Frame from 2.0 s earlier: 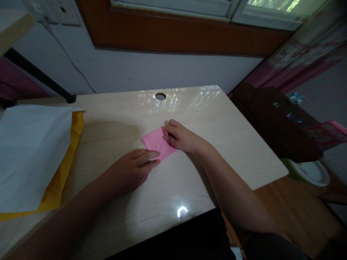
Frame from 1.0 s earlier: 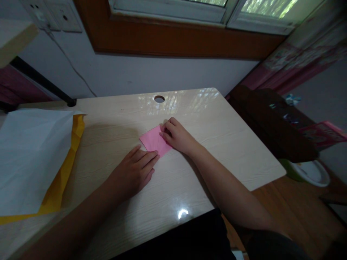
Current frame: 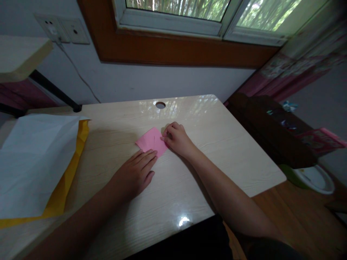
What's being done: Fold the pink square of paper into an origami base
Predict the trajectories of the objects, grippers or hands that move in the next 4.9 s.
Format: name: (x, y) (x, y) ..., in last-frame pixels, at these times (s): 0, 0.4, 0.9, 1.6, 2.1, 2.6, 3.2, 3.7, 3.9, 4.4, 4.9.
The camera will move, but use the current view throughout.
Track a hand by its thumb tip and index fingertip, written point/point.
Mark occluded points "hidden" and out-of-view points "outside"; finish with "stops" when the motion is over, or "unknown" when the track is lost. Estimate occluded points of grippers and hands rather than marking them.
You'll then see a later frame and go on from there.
left hand: (153, 171)/(159, 158) (153, 171)/(159, 158) (148, 167)/(156, 161) (145, 168)/(156, 163) (146, 168)/(156, 163) (146, 168)/(156, 163) (145, 168)/(156, 159) (145, 167)/(156, 158) (145, 167)/(156, 159) (147, 164)/(151, 158) (146, 165)/(147, 161)
right hand: (163, 137)/(164, 136) (167, 131)/(168, 131) (156, 149)/(154, 147) (155, 153)/(152, 147) (156, 155)/(153, 155) (159, 155)/(158, 158) (159, 152)/(159, 150) (161, 143)/(157, 139) (162, 141)/(158, 138) (162, 146)/(158, 134) (161, 144)/(162, 139)

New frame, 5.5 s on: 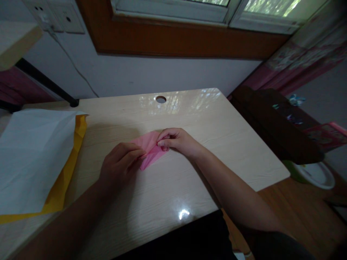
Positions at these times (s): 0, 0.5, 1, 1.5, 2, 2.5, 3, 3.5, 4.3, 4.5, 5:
pink origami paper: (150, 147) (151, 145) (149, 145) (152, 143) (157, 142) stops
left hand: (142, 157)/(145, 154) (144, 156)/(145, 150) (136, 150)/(139, 145) (138, 153)/(142, 154) (144, 159)/(152, 156) (147, 162)/(155, 159) (147, 163)/(157, 158) (147, 163)/(156, 159) (147, 163)/(158, 157) (147, 163)/(158, 155) (149, 163)/(159, 154)
right hand: (158, 145)/(158, 143) (159, 146)/(158, 142) (160, 147)/(157, 144) (161, 152)/(158, 153) (163, 149)/(162, 150) (159, 141)/(163, 142) (161, 141)/(163, 142) (163, 139)/(163, 141) stops

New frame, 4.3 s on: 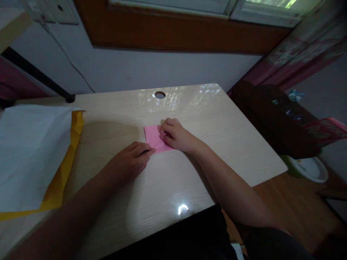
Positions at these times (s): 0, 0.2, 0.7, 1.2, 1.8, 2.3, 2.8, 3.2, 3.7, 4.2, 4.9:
pink origami paper: (158, 139) (158, 139) (158, 139) (158, 139) (158, 139) (157, 139) (157, 139) (158, 139) (158, 139) (161, 138) (152, 134)
left hand: (146, 159)/(157, 153) (146, 159)/(158, 151) (148, 159)/(158, 150) (150, 159)/(156, 153) (142, 157)/(150, 154) (141, 156)/(150, 155) (139, 158)/(152, 156) (142, 159)/(153, 157) (146, 160)/(159, 154) (148, 161)/(160, 153) (150, 160)/(158, 150)
right hand: (162, 134)/(163, 137) (163, 135)/(163, 137) (163, 135)/(163, 137) (163, 134)/(163, 137) (163, 135)/(163, 137) (162, 135)/(162, 137) (161, 137)/(163, 138) (161, 136)/(163, 137) (161, 136)/(163, 137) (166, 129)/(168, 130) (161, 132)/(160, 131)

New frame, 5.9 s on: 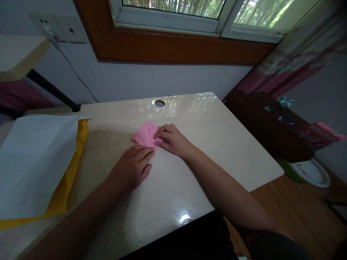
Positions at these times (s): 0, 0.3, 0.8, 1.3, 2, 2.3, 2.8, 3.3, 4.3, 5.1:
left hand: (150, 164)/(157, 153) (147, 162)/(156, 154) (147, 162)/(156, 153) (146, 161)/(155, 152) (143, 162)/(153, 157) (143, 162)/(152, 159) (143, 162)/(152, 158) (142, 162)/(152, 158) (143, 162)/(154, 157) (143, 162)/(156, 156)
right hand: (157, 143)/(155, 138) (155, 147)/(154, 139) (155, 149)/(154, 139) (156, 146)/(150, 145) (156, 148)/(153, 149) (155, 150)/(154, 151) (153, 152)/(154, 153) (153, 151)/(153, 151) (151, 149)/(152, 148) (152, 148)/(152, 146)

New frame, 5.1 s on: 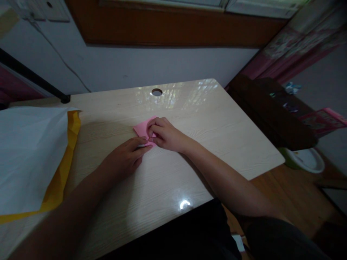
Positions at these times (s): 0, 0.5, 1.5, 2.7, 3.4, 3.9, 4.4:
pink origami paper: (147, 131) (148, 132) (149, 138) (143, 139) stops
left hand: (140, 155)/(154, 147) (141, 155)/(154, 148) (148, 161)/(157, 157) (147, 161)/(155, 150) (145, 168)/(157, 160) (124, 140)/(129, 134) (129, 143)/(134, 133)
right hand: (150, 139)/(150, 138) (152, 134)/(150, 126) (154, 130)/(156, 129) (154, 131)/(157, 129) (149, 135)/(151, 134) (149, 135)/(150, 134) (149, 140)/(150, 134)

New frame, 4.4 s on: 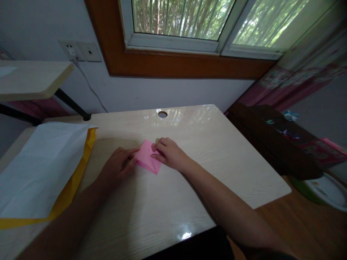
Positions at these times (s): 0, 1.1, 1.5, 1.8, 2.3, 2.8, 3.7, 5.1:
pink origami paper: (148, 157) (149, 163) (148, 163) (147, 164) (147, 164) (148, 165) (148, 165) (142, 161)
left hand: (135, 159)/(140, 150) (144, 165)/(148, 158) (143, 167)/(142, 149) (141, 161)/(142, 150) (143, 160)/(146, 152) (143, 161)/(148, 152) (143, 160)/(148, 154) (133, 155)/(137, 151)
right hand: (152, 157)/(154, 152) (152, 178)/(152, 164) (153, 172)/(153, 165) (154, 172)/(153, 164) (155, 174)/(155, 169) (157, 174)/(156, 170) (160, 173)/(158, 176) (158, 158)/(157, 160)

